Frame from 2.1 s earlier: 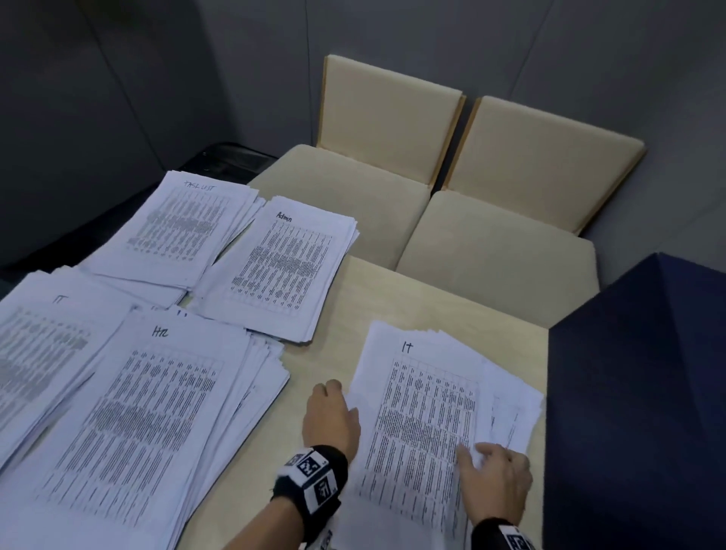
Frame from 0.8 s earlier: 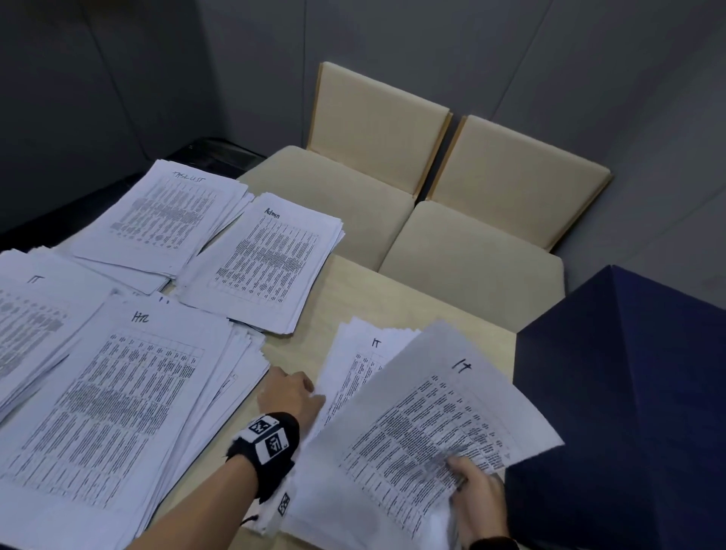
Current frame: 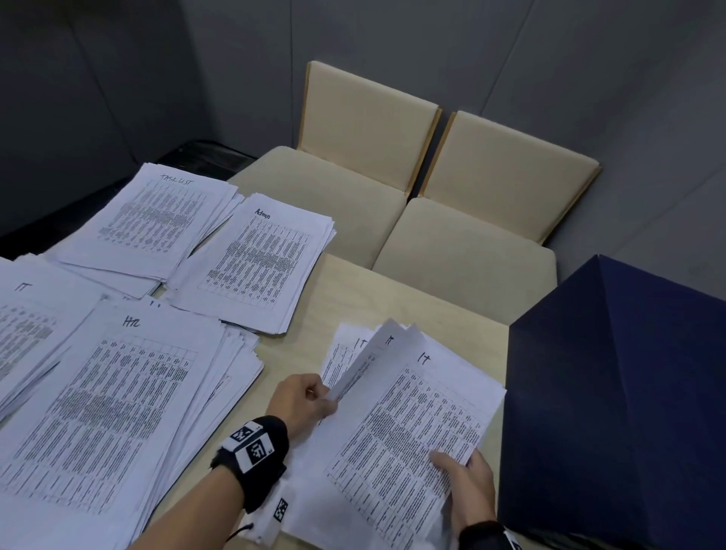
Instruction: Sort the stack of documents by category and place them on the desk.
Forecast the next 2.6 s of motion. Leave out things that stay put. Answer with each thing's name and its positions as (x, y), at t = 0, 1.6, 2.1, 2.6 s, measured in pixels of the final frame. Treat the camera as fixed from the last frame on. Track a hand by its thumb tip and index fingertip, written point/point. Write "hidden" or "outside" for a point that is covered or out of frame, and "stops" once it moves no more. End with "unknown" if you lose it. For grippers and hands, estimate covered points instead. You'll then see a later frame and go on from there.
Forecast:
printed sheets labeled IT: (399, 442) (405, 460) (403, 473) (409, 463)
left hand: (333, 410)/(320, 408) (327, 404)/(337, 408) (343, 388)/(340, 389) (326, 401)/(356, 398)
right hand: (428, 459)/(439, 438) (440, 444)/(451, 457) (444, 457)/(445, 449) (458, 449)/(457, 443)

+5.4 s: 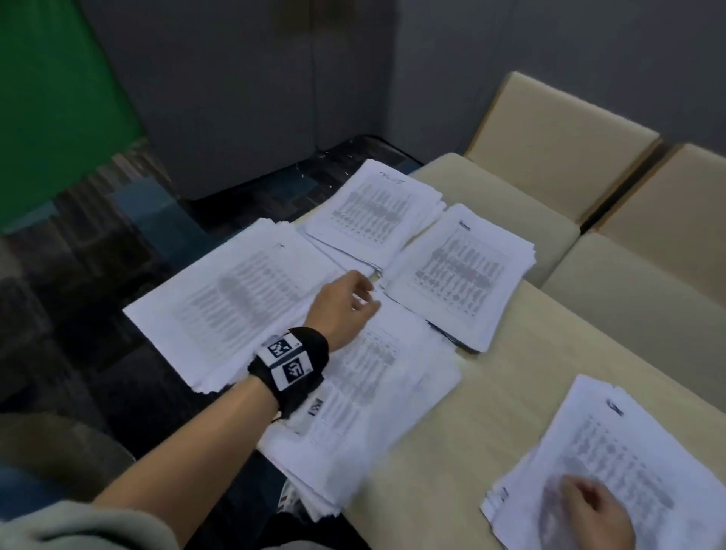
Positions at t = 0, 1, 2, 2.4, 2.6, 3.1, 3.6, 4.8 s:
printed sheets labeled Admin: (618, 482) (591, 494) (590, 531) (597, 522) (587, 527) (576, 537) (587, 525) (592, 527)

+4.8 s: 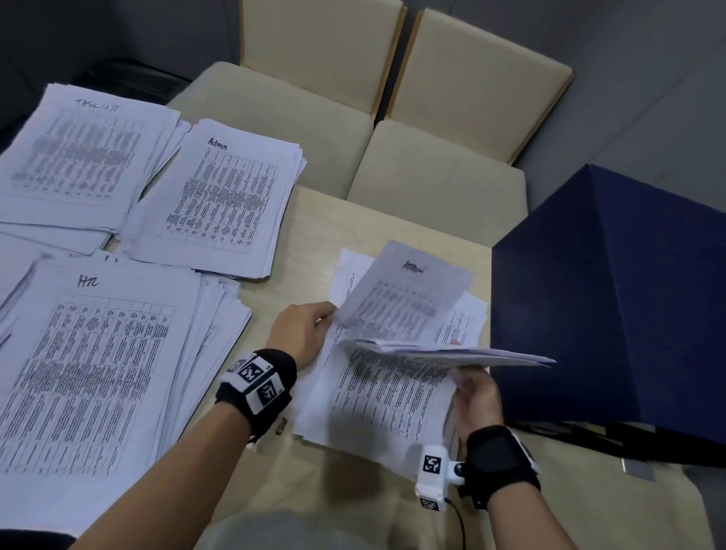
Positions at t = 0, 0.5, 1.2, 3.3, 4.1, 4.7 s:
printed sheets labeled Admin: (391, 380) (390, 392) (406, 386) (230, 194) (234, 203) (234, 203)
printed sheets labeled HR: hidden hidden (414, 312) (414, 312) (391, 346) (402, 381)
left hand: (327, 316)/(334, 323) (333, 330)/(319, 337) (340, 334)/(357, 334) (201, 201)/(183, 189) (332, 325)/(318, 322) (314, 315)/(306, 325)
right hand: (455, 370)/(449, 354) (459, 370)/(455, 356) (466, 380)/(467, 372) (437, 349)/(457, 382) (436, 342)/(444, 372) (449, 368)/(446, 363)

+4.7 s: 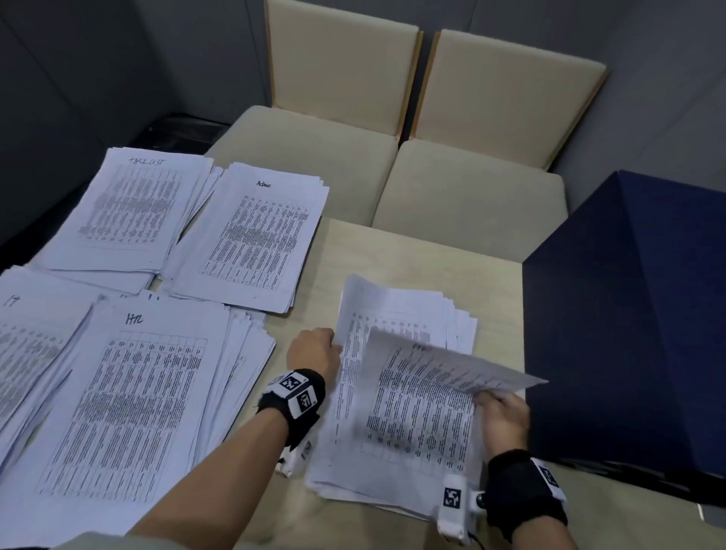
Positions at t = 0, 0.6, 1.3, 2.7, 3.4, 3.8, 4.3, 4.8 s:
printed sheets labeled HR: (417, 414) (417, 420) (412, 403) (416, 429) (416, 428) (422, 422) (414, 434) (412, 417)
left hand: (334, 343)/(326, 354) (363, 347)/(335, 348) (344, 344)/(352, 348) (337, 361)/(329, 353) (357, 348)/(335, 363) (351, 341)/(324, 366) (336, 357)/(355, 358) (346, 358)/(359, 347)
right hand: (477, 397)/(473, 392) (455, 379)/(458, 376) (465, 383)/(460, 363) (473, 406)/(474, 382) (477, 404)/(469, 388) (472, 396)/(478, 386) (468, 393)/(460, 371) (481, 379)/(489, 389)

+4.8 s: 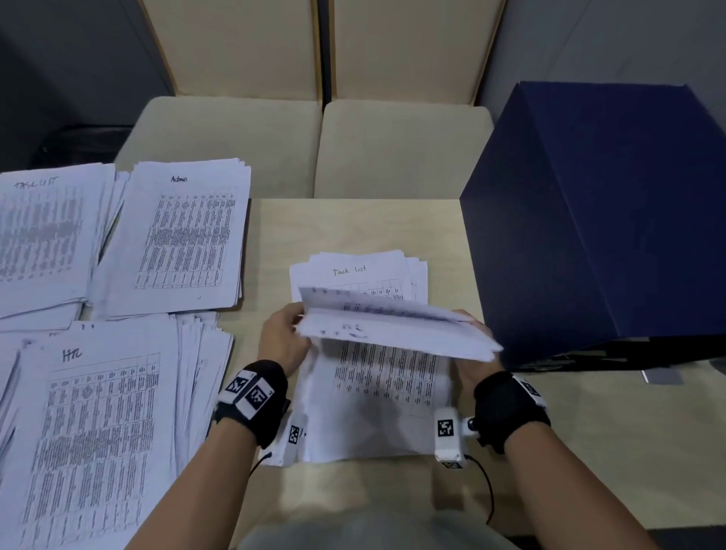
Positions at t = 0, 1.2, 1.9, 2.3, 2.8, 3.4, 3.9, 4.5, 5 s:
printed sheets labeled HR: (383, 369) (168, 382) (90, 441) stops
printed sheets labeled Task List: (361, 284) (361, 284) (361, 284) (361, 284) (369, 345) (327, 384) (336, 398) (318, 390) (321, 361)
left hand: (306, 333)/(316, 318) (88, 429)/(83, 417) (192, 358)/(186, 356) (313, 328)/(298, 329) (287, 321)/(283, 331) (289, 347)/(305, 339) (287, 331)/(281, 341) (305, 331)/(285, 347) (263, 325)/(257, 340)
right hand: (438, 316)/(447, 323) (394, 353)/(397, 346) (410, 370)/(420, 358) (396, 319)/(419, 312) (441, 324)/(445, 323) (412, 334)/(406, 318) (427, 332)/(414, 323) (420, 319)/(418, 313) (418, 331)/(415, 319)

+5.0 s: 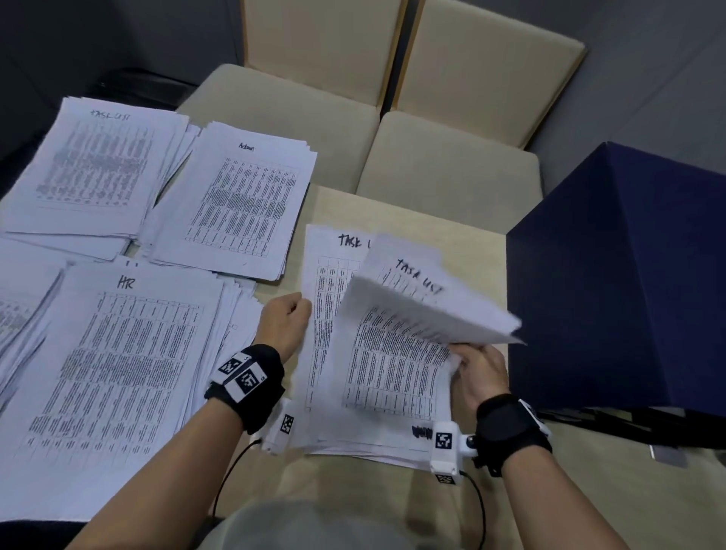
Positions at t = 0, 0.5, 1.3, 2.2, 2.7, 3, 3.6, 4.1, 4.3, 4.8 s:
printed sheets labeled Task List: (395, 354) (389, 369) (391, 367) (394, 367) (398, 368) (400, 362) (410, 363) (474, 227) (459, 257) (323, 239)
left hand: (304, 306)/(298, 318) (313, 317)/(310, 312) (318, 333)/(335, 329) (325, 324)/(345, 320) (326, 312)/(317, 330) (336, 324)/(334, 329) (341, 356)/(373, 333) (393, 292)/(382, 249) (390, 285)/(357, 262) (240, 258)/(251, 256)
right hand: (449, 351)/(449, 339) (451, 341)/(450, 331) (449, 345)/(448, 339) (452, 333)/(446, 328) (457, 349)/(452, 335) (459, 355)/(468, 350) (468, 343)/(472, 325) (530, 253)/(545, 233) (509, 281)/(522, 259) (425, 281)/(415, 284)

